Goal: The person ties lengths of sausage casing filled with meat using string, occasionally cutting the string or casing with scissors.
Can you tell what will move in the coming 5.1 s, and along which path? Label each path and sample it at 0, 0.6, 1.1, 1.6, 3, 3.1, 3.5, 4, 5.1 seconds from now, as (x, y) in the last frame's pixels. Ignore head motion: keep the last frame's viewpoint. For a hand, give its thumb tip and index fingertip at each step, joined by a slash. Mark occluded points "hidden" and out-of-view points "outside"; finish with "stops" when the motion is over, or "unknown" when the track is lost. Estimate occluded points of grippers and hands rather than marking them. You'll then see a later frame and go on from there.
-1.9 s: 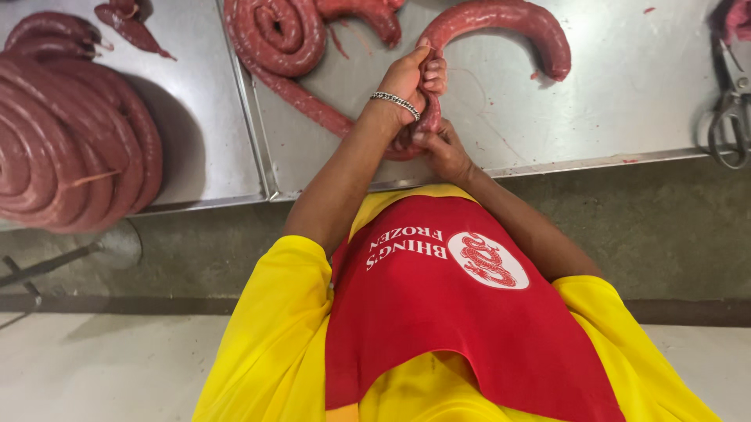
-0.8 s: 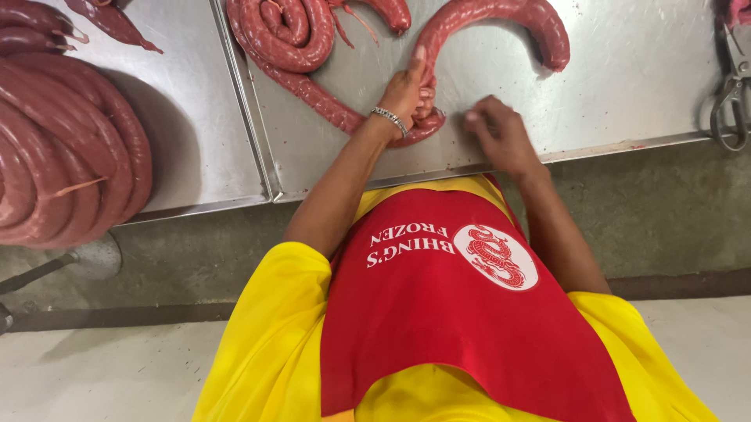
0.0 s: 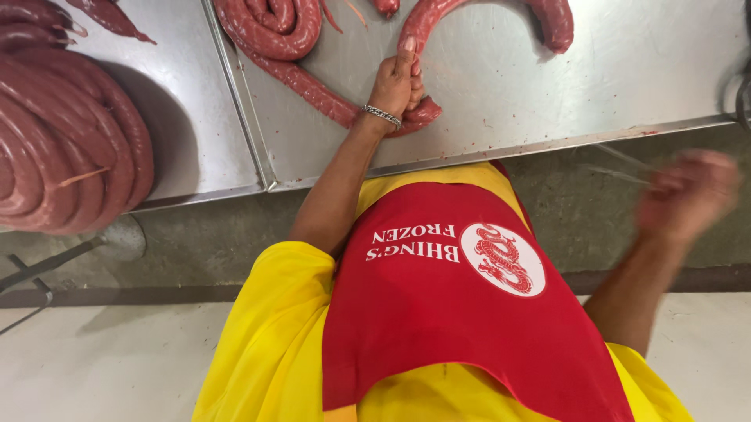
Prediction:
long red sausage with a small coiled end: (347, 115) (346, 114) (348, 113) (339, 112) (361, 139) (362, 130) (360, 127) (351, 119) (354, 136)
thin white string: (616, 164) (560, 197) (477, 94) (609, 108) hidden hidden (610, 171) (602, 164) (577, 185)
left hand: (409, 43)/(413, 74) (412, 68)/(409, 77) (415, 76)/(416, 83) (408, 71)/(411, 82) (414, 98)/(426, 94) (454, 102)/(445, 87) (432, 90)/(439, 87) (424, 92)/(428, 90) (436, 93)/(440, 86)
right hand: (736, 163)/(720, 171) (625, 244)/(622, 243) (528, 33)/outside (579, 148)/(564, 132) (488, 115)/(460, 70) (491, 163)/(450, 147) (640, 209)/(640, 198) (688, 205)/(683, 215) (629, 220)/(618, 214)

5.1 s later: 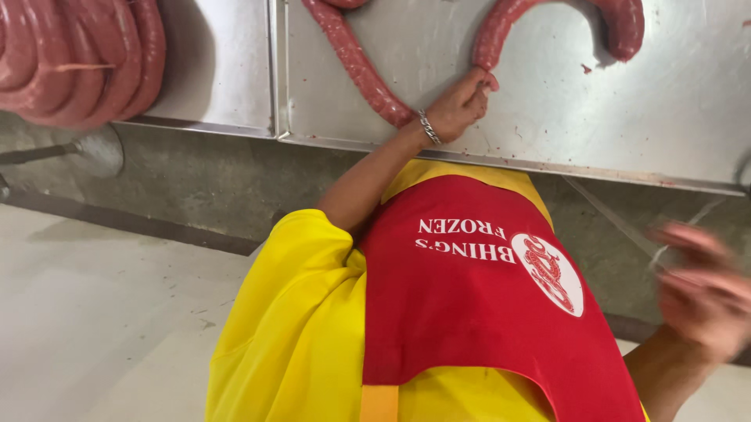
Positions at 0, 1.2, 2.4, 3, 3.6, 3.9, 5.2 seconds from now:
long red sausage with a small coiled end: (397, 114) (357, 106) (391, 109) (388, 90) (382, 91) (402, 110) (402, 110)
metal scissors: outside outside (523, 122) (639, 110) outside outside outside
thin white string: (610, 217) (626, 245) (481, 153) (493, 142) (507, 131) (514, 124) (534, 160)
left hand: (489, 93)/(494, 87) (453, 87)/(465, 90) (452, 101)/(459, 112) (458, 98)/(463, 107) (469, 108)/(478, 111) (503, 116)/(518, 108) (514, 126)/(521, 125)
right hand: (657, 262)/(648, 254) (706, 314)/(733, 319) (505, 165)/(549, 119) (602, 140)/(632, 128) outside (526, 145)/(515, 109) (598, 153)/(596, 139)

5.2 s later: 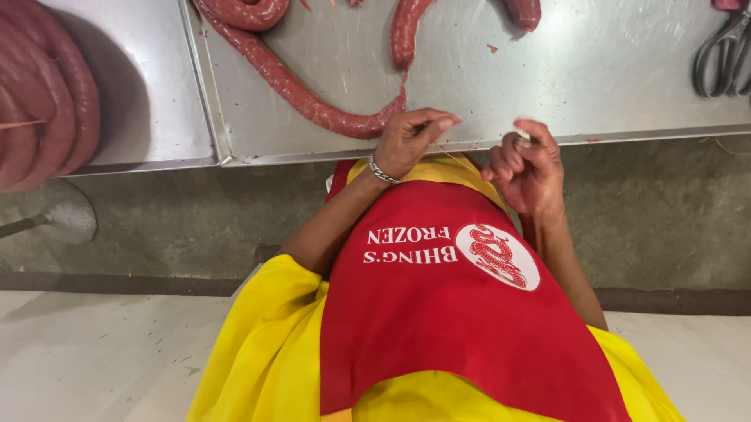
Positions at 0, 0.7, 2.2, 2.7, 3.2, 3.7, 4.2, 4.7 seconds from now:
long red sausage with a small coiled end: (343, 123) (292, 125) (347, 129) (363, 130) (391, 122) (396, 148) (393, 144) (388, 136)
thin white string: (469, 158) (622, 57) (609, 140) hidden hidden hidden hidden hidden
left hand: (448, 126)/(456, 124) (320, 154)/(319, 114) unknown
right hand: (527, 143)/(523, 130) (642, 12)/(671, 5) (352, 137)/(343, 109) (360, 147)/(379, 127) (403, 145)/(424, 130) (437, 137)/(461, 128) (425, 137)/(448, 126) (447, 120)/(470, 113)

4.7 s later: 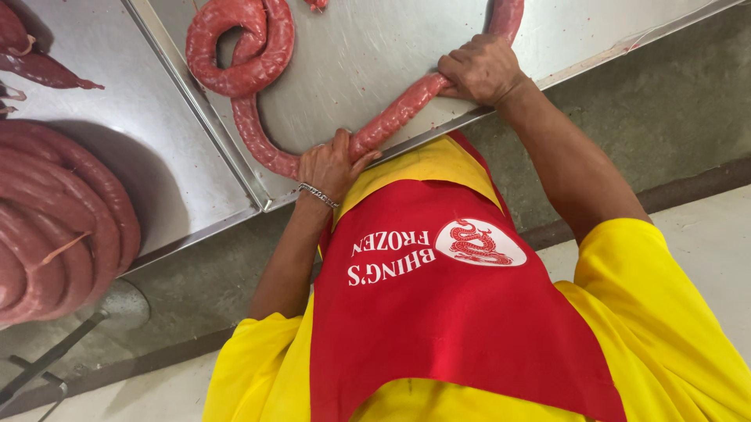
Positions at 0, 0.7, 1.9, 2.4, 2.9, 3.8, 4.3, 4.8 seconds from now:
long red sausage with a small coiled end: (381, 127) (374, 135) (370, 139) (407, 119) (442, 105) (393, 70) (376, 54) (387, 50)
thin white string: hidden hidden hidden hidden (663, 50) (667, 18) hidden hidden
left hand: (379, 155)/(345, 143) (378, 140)/(362, 133) (365, 145)/(354, 145) (385, 141)/(371, 136) (419, 135)/(409, 94) (361, 40)/(398, 47) (378, 49)/(392, 64) (392, 50)/(404, 73)
right hand: (431, 88)/(452, 71) (377, 132)/(382, 122) (367, 140)/(371, 131) (444, 104)/(449, 69) outside outside unknown

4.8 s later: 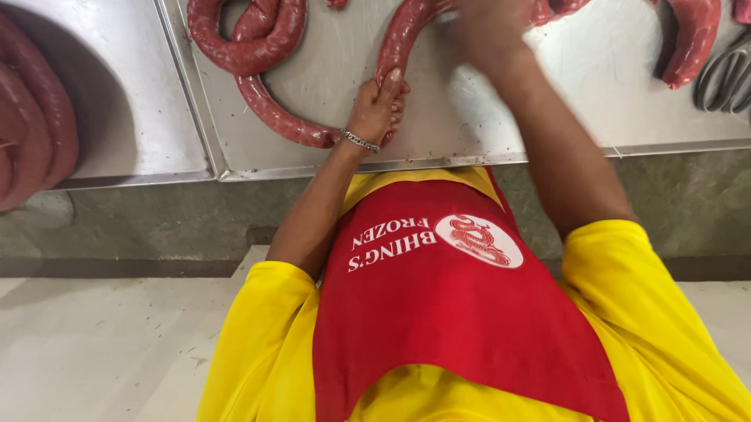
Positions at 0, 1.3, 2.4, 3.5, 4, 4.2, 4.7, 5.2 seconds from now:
long red sausage with a small coiled end: (391, 70) (366, 59) (357, 58) (376, 79) (368, 70) (367, 71) (373, 70) (370, 78)
thin white string: hidden (436, 94) (607, 175) (648, 78) (616, 174) (592, 192) (425, 119) (658, 133)
left hand: (396, 73)/(400, 98) (355, 37)/(375, 71) (358, 60)/(362, 78) (377, 90)/(377, 103) (372, 83)/(375, 92) (370, 81)/(372, 90) (370, 85)/(379, 98) (374, 88)/(381, 104)

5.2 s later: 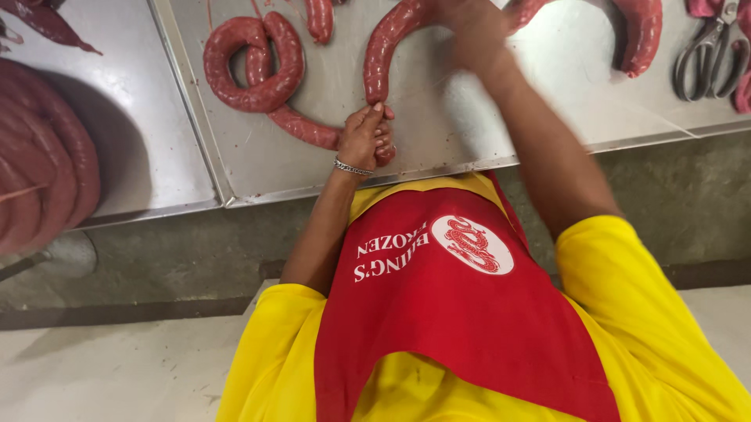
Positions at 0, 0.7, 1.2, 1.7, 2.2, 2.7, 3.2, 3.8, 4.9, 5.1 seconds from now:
thin white string: (657, 117) (585, 178) (481, 131) (622, 99) (589, 142) (583, 125) (535, 161) (578, 200) (481, 166) (520, 149)
left hand: (380, 103)/(388, 117) (371, 95)/(374, 105) (373, 100)/(381, 115) (389, 110)/(398, 122) (381, 104)/(391, 112) (387, 111)/(393, 109) (403, 92)/(410, 112) (394, 112)/(390, 99) (381, 116)/(379, 103) (383, 116)/(391, 104)

